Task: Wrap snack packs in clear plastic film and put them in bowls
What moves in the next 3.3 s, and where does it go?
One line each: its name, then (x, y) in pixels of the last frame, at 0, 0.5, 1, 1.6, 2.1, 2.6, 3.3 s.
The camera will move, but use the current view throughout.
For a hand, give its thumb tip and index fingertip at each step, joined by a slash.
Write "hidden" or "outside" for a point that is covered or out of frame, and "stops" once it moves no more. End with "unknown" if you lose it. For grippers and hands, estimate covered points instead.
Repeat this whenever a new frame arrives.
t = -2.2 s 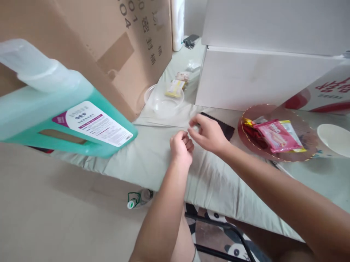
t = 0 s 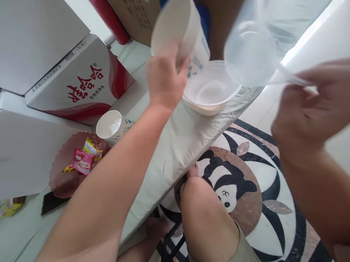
clear plastic bowl: (254, 45) (219, 90) (219, 90) hidden hidden hidden hidden
white bowl with blue pattern: (180, 36) (205, 28) (197, 86) hidden hidden hidden hidden
yellow snack packs: (12, 207) (12, 207) (12, 207) (12, 207) (19, 212) (5, 258) (46, 232)
clear plastic film: (12, 207) (12, 207) (12, 207) (12, 207) (18, 213) (5, 257) (46, 230)
left hand: (188, 66)/(188, 56) (196, 67)/(203, 58) (109, 177)/(110, 172) (24, 257)/(18, 248) outside outside (26, 246)/(44, 226)
right hand: (275, 86)/(264, 80) (249, 123)/(246, 111) (206, 169)/(201, 164) outside (23, 223)/(10, 216) outside (84, 229)/(75, 233)

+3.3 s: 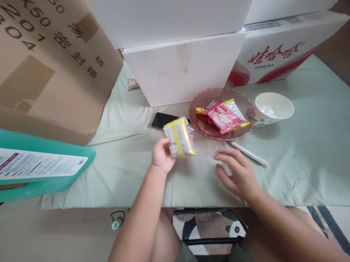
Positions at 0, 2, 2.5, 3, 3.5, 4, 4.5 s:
yellow snack packs: (179, 138) (202, 156) (200, 144) (189, 140) (198, 143) (194, 139) (184, 137)
clear plastic film: (180, 137) (204, 155) (202, 146) (193, 141) (201, 144) (197, 140) (188, 137)
white utility knife: (249, 154) (219, 157) (215, 157) (218, 156) (206, 153) (202, 151) (199, 156)
left hand: (172, 137)/(176, 131) (187, 143)/(205, 146) (200, 154)/(194, 141) (193, 150)/(176, 133) (200, 160)/(192, 141) (198, 156)/(185, 135) (194, 149)/(172, 129)
right hand: (219, 163)/(211, 159) (208, 161)/(218, 147) (207, 161)/(215, 147) (217, 157)/(210, 160) (206, 157)/(203, 166) (201, 158)/(205, 170) (199, 160)/(203, 171)

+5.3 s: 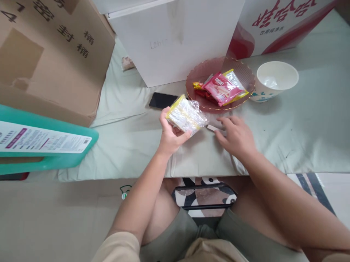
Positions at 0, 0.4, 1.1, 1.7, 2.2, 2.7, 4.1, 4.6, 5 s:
yellow snack packs: (185, 116) (194, 125) (200, 131) (201, 131) (201, 133) (201, 134) (233, 93) (203, 97) (203, 97)
clear plastic film: (189, 116) (197, 125) (198, 130) (193, 129) (195, 146) (197, 150) (192, 149) (194, 151) (192, 165)
white utility knife: (216, 131) hidden hidden (225, 133) stops
left hand: (195, 132)/(171, 107) (193, 126)/(182, 117) (158, 127)/(157, 126) (174, 130)/(175, 132) (169, 143)/(171, 153) (168, 127)/(168, 125) (169, 132)/(170, 125) (173, 133)/(175, 126) (174, 154)/(174, 146)
right hand: (214, 131)/(214, 123) (214, 136)/(207, 136) (241, 128)/(234, 131) (216, 134)/(215, 136) (204, 162)/(200, 160) (213, 136)/(208, 131) (215, 114)/(229, 75) (217, 157)/(211, 155) (203, 152)/(198, 138)

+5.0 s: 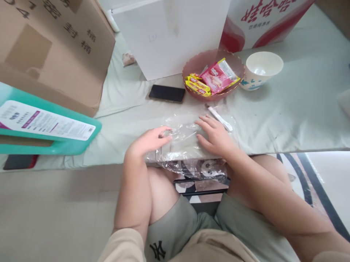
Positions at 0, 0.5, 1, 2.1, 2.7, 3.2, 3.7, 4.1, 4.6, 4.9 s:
clear plastic film: (189, 148) (183, 138) (181, 136) (178, 135) (180, 135) (179, 131) (185, 138) (184, 141) (184, 138) (183, 144)
left hand: (171, 138)/(171, 132) (173, 108)/(172, 112) (168, 104)/(169, 111) (165, 110)/(164, 113) (170, 118)/(165, 117) (164, 126)/(161, 123) (160, 151)/(156, 152) (186, 174)/(186, 171) (157, 132)/(145, 115) (154, 147)/(151, 151)
right hand: (198, 135)/(194, 123) (194, 137)/(191, 128) (195, 137)/(192, 129) (192, 138)/(189, 131) (192, 139)/(189, 131) (193, 135)/(191, 126) stops

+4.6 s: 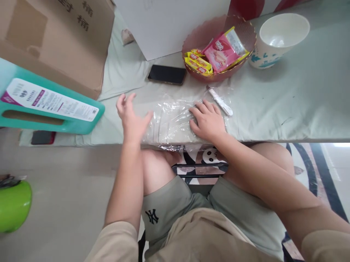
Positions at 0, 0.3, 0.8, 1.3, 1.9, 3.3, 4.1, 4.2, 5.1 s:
clear plastic film: (180, 122) (179, 128) (181, 128) (188, 121) (181, 121) (188, 122) stops
left hand: (153, 115)/(140, 97) (149, 130)/(146, 134) (150, 137)/(149, 139) (167, 100)/(164, 100) (175, 106)/(173, 110) (180, 109)/(173, 93) (180, 110)/(174, 94) (179, 110)/(173, 95) (177, 110)/(171, 99)
right hand: (191, 120)/(189, 110) (191, 121)/(190, 110) (193, 119)/(192, 105) (204, 114)/(202, 99) (179, 102)/(180, 108) (183, 104)/(184, 108) (182, 106)/(183, 110) stops

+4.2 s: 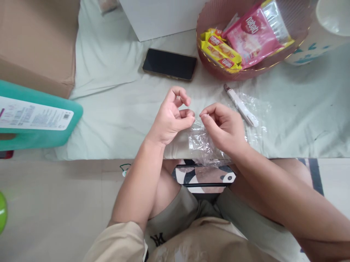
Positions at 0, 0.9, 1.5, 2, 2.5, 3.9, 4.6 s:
left hand: (196, 121)/(187, 98) (192, 120)/(185, 104) (200, 122)/(190, 107) (199, 120)/(185, 104) (197, 118)/(187, 101) (199, 123)/(179, 108) (200, 118)/(179, 105)

